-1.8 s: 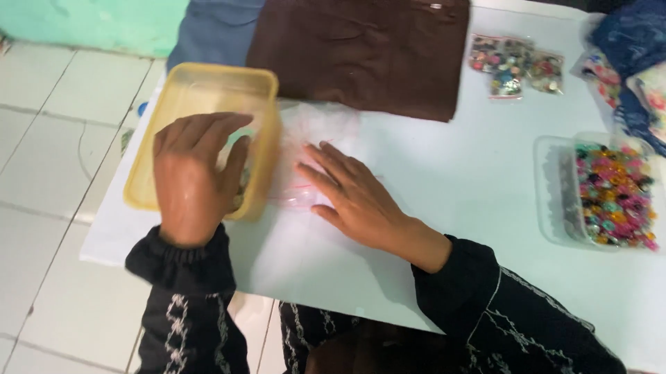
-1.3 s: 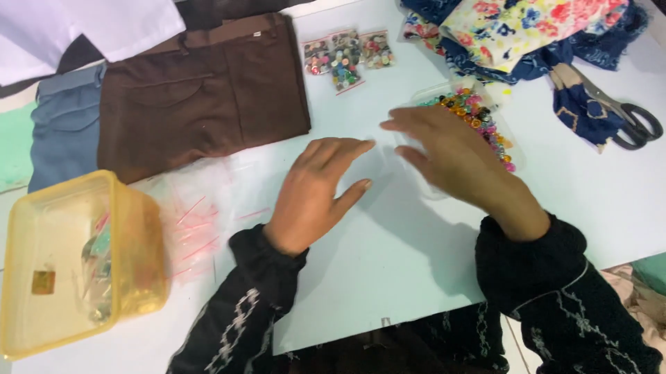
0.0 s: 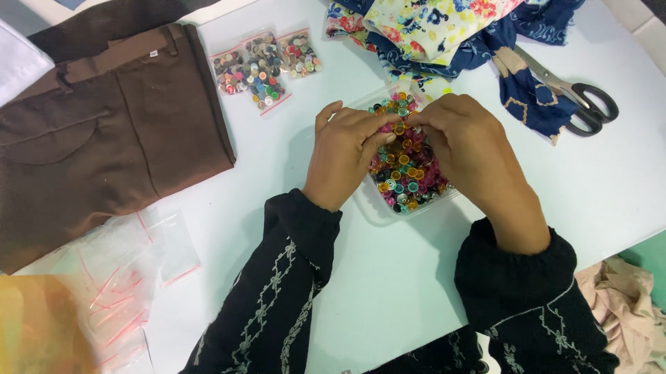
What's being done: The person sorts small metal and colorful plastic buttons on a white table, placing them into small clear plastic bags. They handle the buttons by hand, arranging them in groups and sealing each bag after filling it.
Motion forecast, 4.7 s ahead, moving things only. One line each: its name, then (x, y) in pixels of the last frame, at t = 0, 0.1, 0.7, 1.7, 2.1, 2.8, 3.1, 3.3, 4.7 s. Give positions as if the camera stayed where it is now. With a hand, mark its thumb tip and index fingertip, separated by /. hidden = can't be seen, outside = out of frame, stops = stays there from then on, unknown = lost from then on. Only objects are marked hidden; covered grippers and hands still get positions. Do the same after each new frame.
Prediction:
left hand: (391, 135)/(397, 119) (391, 134)/(398, 116) (379, 119)/(388, 101) (386, 123)/(390, 126) (367, 113)/(382, 118) (384, 177)/(364, 182) (385, 173)/(371, 178) (397, 136)/(396, 143) (232, 201)/(253, 181)
right hand: (427, 125)/(409, 120) (417, 128)/(402, 119) (411, 134)/(391, 124) (400, 161)/(389, 158) (407, 145)/(396, 143) (396, 155)/(383, 160) (398, 145)/(386, 139) (402, 135)/(390, 127) (282, 215)/(267, 209)

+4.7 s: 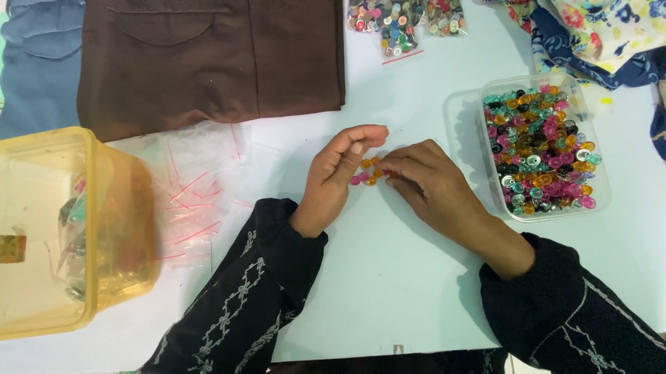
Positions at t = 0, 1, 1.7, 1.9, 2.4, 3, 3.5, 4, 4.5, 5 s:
pink plastic button: (355, 181) (355, 178) (432, 168) (534, 172) hidden hidden hidden hidden hidden hidden
pink plastic button: (363, 177) (386, 173) (492, 133) hidden hidden hidden hidden hidden hidden hidden
left hand: (358, 144)/(382, 130) (364, 184)/(366, 177) (431, 176)/(438, 161) (530, 172)/(543, 160) (472, 103)/(478, 125) (541, 135)/(546, 125) (533, 175)/(533, 184) (562, 146)/(578, 134) (565, 145)/(592, 131) (375, 143)/(381, 131)
right hand: (389, 176)/(378, 165) (386, 174)/(382, 168) (495, 137)/(493, 130) (564, 128)/(559, 109) (541, 120)/(515, 97) (563, 122)/(566, 112) (595, 120)/(597, 109) (567, 177)/(551, 174) (554, 170)/(535, 167) (461, 178)/(457, 174)

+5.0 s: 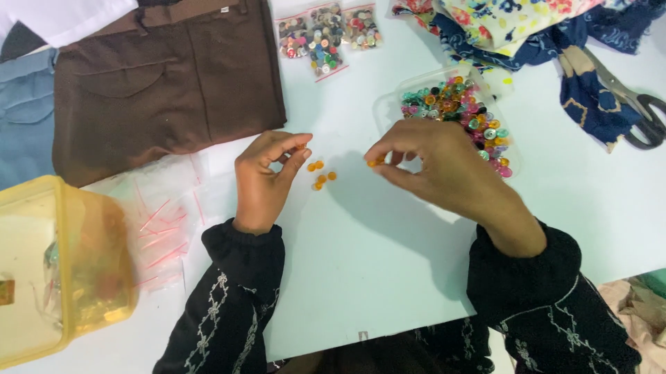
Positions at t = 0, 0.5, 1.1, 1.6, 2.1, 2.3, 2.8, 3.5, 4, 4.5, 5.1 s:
bunch of orange buttons: (321, 175) (321, 175) (319, 177) (310, 179) (302, 181) (302, 181) (302, 181) (301, 185) (302, 188) (305, 190) (322, 167)
left hand: (306, 150)/(308, 139) (312, 190)/(303, 149) (328, 182)/(327, 151) (314, 191)/(311, 157) (308, 193)/(302, 159) (307, 192)/(300, 160) (307, 194)/(300, 158) (306, 194)/(296, 156) (306, 195)/(297, 156) (307, 198)/(292, 154) (310, 193)/(313, 185)
right hand: (373, 167)/(368, 164) (326, 167)/(321, 163) (329, 175)/(322, 171) (334, 162)/(328, 156) (328, 167)/(323, 163) (323, 173)/(317, 161) (321, 175)/(317, 168) (309, 178)/(304, 176) (312, 180)/(303, 179) (313, 182)/(304, 182) (345, 167)/(336, 152)

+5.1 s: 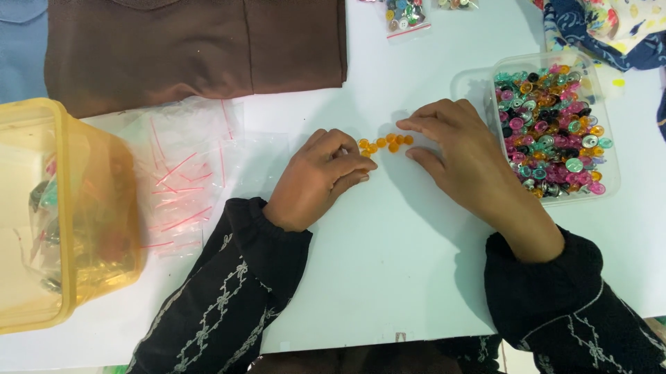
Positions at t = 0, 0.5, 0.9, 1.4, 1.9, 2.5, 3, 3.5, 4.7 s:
small clear zip bag: (253, 159) (253, 159) (253, 159) (253, 159) (253, 159) (253, 159) (253, 174) (254, 189) (334, 153)
left hand: (366, 172)/(372, 162) (361, 172)/(366, 152) (360, 195)/(345, 132) (387, 217)/(390, 154) (529, 249)/(550, 197) (436, 192)/(446, 144) (270, 137)/(258, 95) (180, 109)/(207, 82) (329, 162)/(326, 156)
right hand: (412, 148)/(404, 128) (397, 151)/(388, 136) (357, 184)/(349, 173) (407, 211)/(401, 207) (601, 148)/(599, 129) (516, 152)/(516, 134) (370, 162)/(359, 130) (257, 174)/(255, 170) (372, 144)/(358, 126)

